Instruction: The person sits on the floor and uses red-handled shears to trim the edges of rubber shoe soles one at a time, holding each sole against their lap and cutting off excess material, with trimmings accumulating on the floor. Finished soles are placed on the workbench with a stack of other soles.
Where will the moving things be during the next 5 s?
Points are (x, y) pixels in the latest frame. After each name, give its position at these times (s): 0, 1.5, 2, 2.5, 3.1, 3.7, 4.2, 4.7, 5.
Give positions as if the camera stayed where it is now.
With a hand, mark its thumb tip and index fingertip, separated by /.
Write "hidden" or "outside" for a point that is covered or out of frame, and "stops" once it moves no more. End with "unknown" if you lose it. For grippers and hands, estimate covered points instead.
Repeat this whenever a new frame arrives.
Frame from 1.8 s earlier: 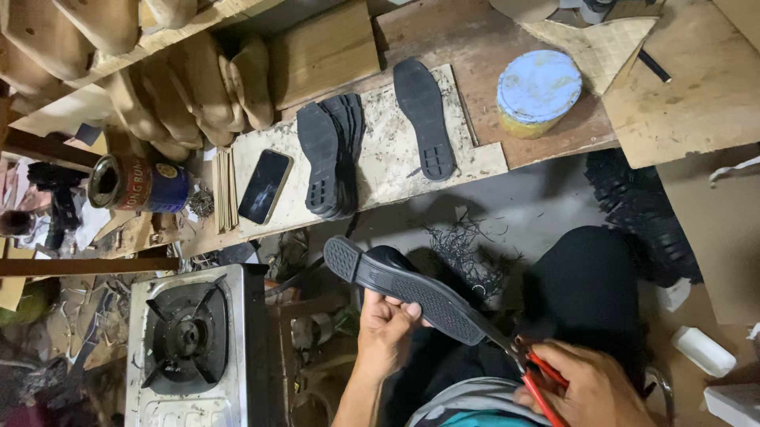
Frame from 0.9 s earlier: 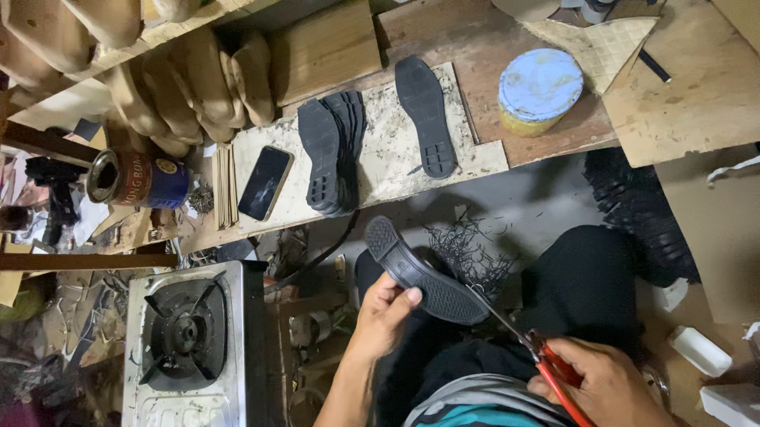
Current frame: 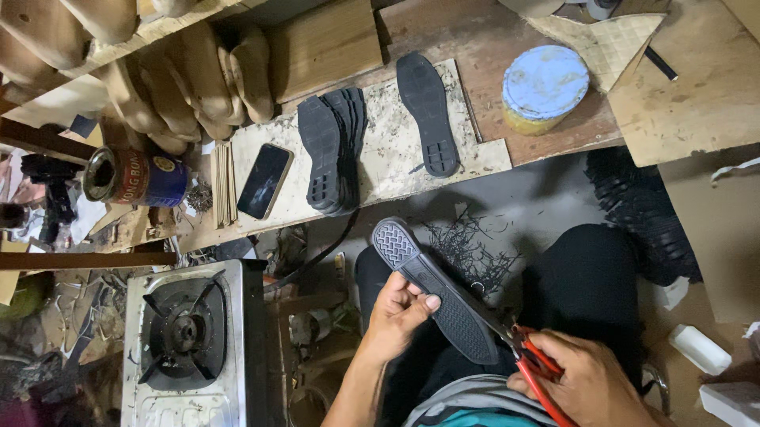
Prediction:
red-handled shears: (519, 344) (510, 337) (539, 355) (549, 361) (559, 362) (503, 332) (500, 331) (531, 342) (560, 333)
black rubber shoe sole: (435, 288) (441, 314) (437, 322) (439, 328) (438, 330) (432, 317) (446, 336) (436, 338) (421, 298)
left hand: (435, 303)/(431, 276) (433, 313)/(442, 292) (430, 324)/(444, 303) (430, 331)/(445, 304) (430, 340)/(443, 301) (382, 282)/(429, 254) (409, 290)/(457, 274) (430, 294)/(457, 309) (420, 272)/(417, 249)
right hand: (508, 379)/(520, 345) (496, 377)/(512, 323) (539, 411)/(545, 371) (558, 421)/(548, 387) (579, 418)/(566, 394) (488, 368)/(509, 322) (485, 367)/(503, 321) (527, 379)/(537, 330) (547, 357)/(559, 348)

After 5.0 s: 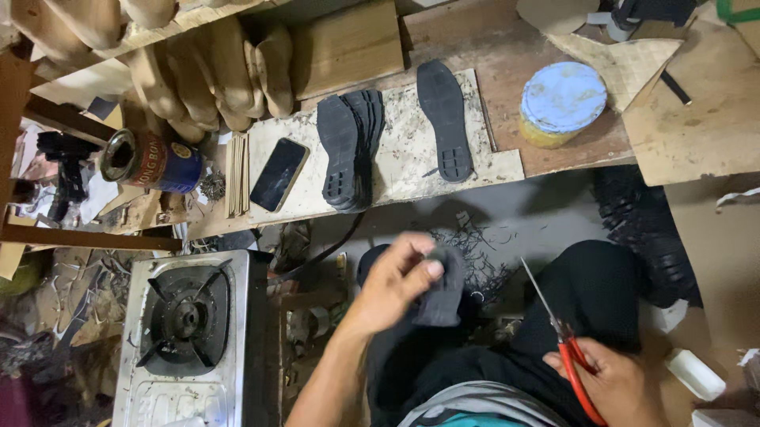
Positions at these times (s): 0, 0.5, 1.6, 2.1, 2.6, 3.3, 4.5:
red-handled shears: (562, 336) (546, 345) (544, 338) (538, 338) (533, 340) (523, 357) (512, 365)
black rubber shoe sole: (439, 287) (421, 125) (432, 128) stops
black rubber shoe sole: (338, 149) (338, 149) (338, 149) (331, 153) (328, 123) (420, 254) (424, 274)
left hand: (438, 265)/(436, 244) (428, 168)/(409, 150) (375, 163)/(343, 132) (351, 170)/(319, 158) (318, 208)/(343, 171) (434, 284)/(430, 257) (440, 308)/(435, 277)
right hand: (548, 358)/(560, 350) (543, 369)/(553, 369) (535, 357)/(549, 370) (531, 354)/(546, 367) (523, 356)/(533, 362) (513, 389)/(525, 352) (503, 397)/(513, 352)

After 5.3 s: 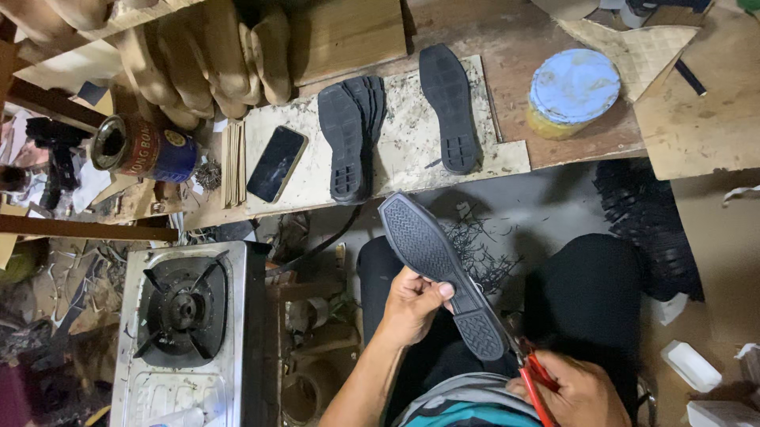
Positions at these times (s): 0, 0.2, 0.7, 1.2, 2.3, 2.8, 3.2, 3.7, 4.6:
red-handled shears: (522, 359) (521, 356) (522, 360) (523, 362) (530, 333) (518, 329) (525, 338) stops
black rubber shoe sole: (442, 273) (439, 271) (458, 290) (458, 283) (463, 276) (476, 301) (475, 311) (466, 315) (453, 307)
left hand: (450, 288)/(447, 269) (444, 281)/(441, 261) (466, 302)/(466, 283) (468, 298)/(466, 275) (440, 279)/(439, 257) (453, 296)/(450, 276) (449, 299)/(453, 277) (447, 298)/(453, 278) (441, 301)/(451, 286)
right hand: (510, 386)/(518, 354) (513, 390)/(520, 352) (515, 383)/(514, 349) (518, 386)/(511, 360) (516, 362)/(533, 327) (498, 362)/(524, 312) (511, 367)/(529, 320) (510, 371)/(527, 338) (516, 373)/(532, 336)

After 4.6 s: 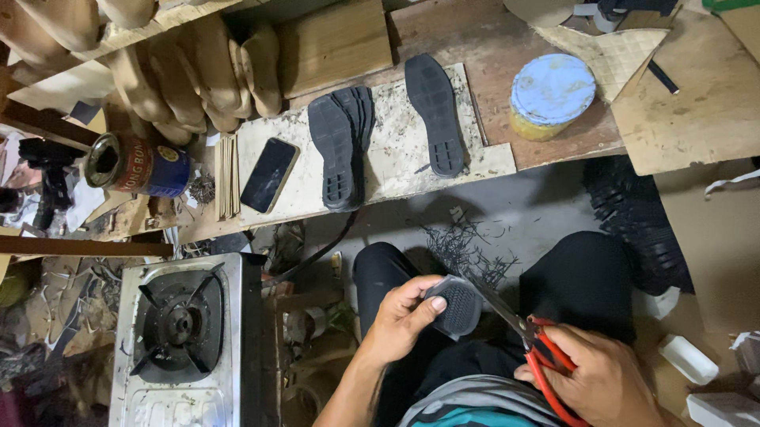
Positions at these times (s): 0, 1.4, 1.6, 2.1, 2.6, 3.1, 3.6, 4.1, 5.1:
red-handled shears: (530, 336) (544, 353) (543, 350) (528, 328) (538, 316) (533, 341) (530, 342) (529, 350) (530, 354)
black rubber shoe sole: (454, 307) (462, 321) (461, 320) (492, 340) (490, 307) (421, 266) (423, 269) (422, 274) (427, 280)
left hand: (441, 302)/(450, 287) (448, 316)/(460, 300) (450, 315)/(462, 300) (482, 339)/(497, 316) (462, 312)/(490, 295) (425, 280)/(416, 251) (428, 283)/(420, 255) (431, 291)/(425, 266) (435, 297)/(428, 267)
right hand: (519, 372)/(533, 333) (550, 408)/(544, 377) (547, 401)/(546, 364) (517, 364)/(526, 341) (513, 345)/(522, 340) (525, 375)/(541, 327) (523, 380)/(542, 330) (524, 389)/(537, 337) (521, 396)/(534, 346)

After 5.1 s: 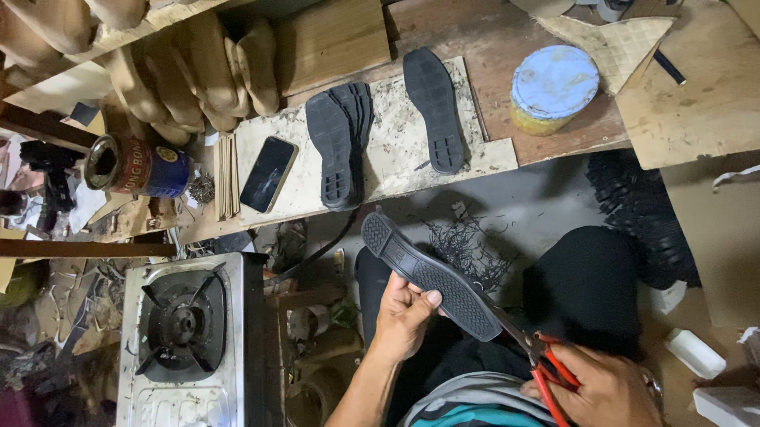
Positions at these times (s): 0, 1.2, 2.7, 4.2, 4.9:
red-handled shears: (534, 350) (535, 351) (505, 338) (515, 337) (525, 335)
black rubber shoe sole: (429, 276) (440, 285) (454, 297) (449, 286) (458, 307)
left hand: (437, 294)/(430, 263) (448, 310)/(445, 277) (455, 295)/(455, 270) (424, 265)/(439, 256) (446, 302)/(460, 289)
right hand: (525, 392)/(538, 342) (532, 389)/(542, 341) (491, 365)/(510, 343) (503, 369)/(515, 342) (518, 377)/(533, 335)

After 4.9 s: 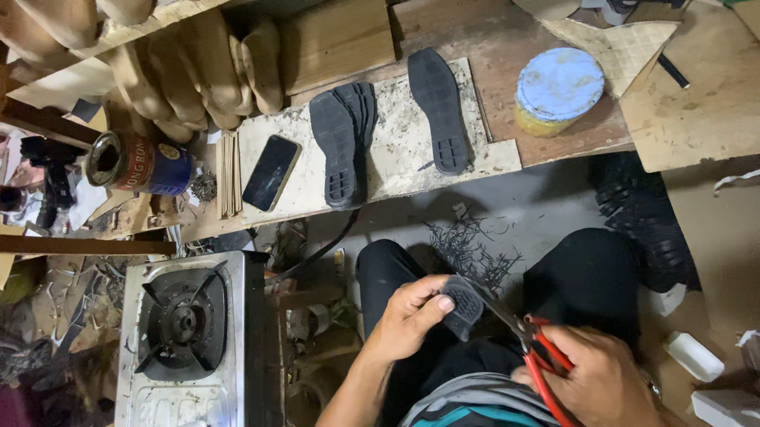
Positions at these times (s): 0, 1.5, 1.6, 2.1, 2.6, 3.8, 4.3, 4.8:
red-handled shears: (526, 334) (574, 341) (563, 336) (525, 333) (559, 325) (549, 337) (511, 329) (506, 324)
black rubber shoe sole: (461, 306) (458, 291) (457, 294) (474, 301) (436, 244) (421, 125) stops
black rubber shoe sole: (336, 147) (336, 147) (336, 147) (336, 147) (336, 147) (318, 140) (312, 144) (381, 218)
left hand: (449, 301)/(462, 288) (448, 299)/(450, 267) (444, 290)/(442, 252) (452, 300)/(444, 265) (432, 259)/(421, 241) (360, 150)/(343, 132) (315, 151)/(305, 144) (381, 242)/(383, 227)
right hand: (519, 375)/(534, 334) (579, 382)/(591, 346) (556, 375)/(563, 340) (508, 370)/(530, 319) (552, 352)/(556, 338) (529, 350)/(542, 346) (500, 352)/(511, 342) (498, 351)/(504, 339)

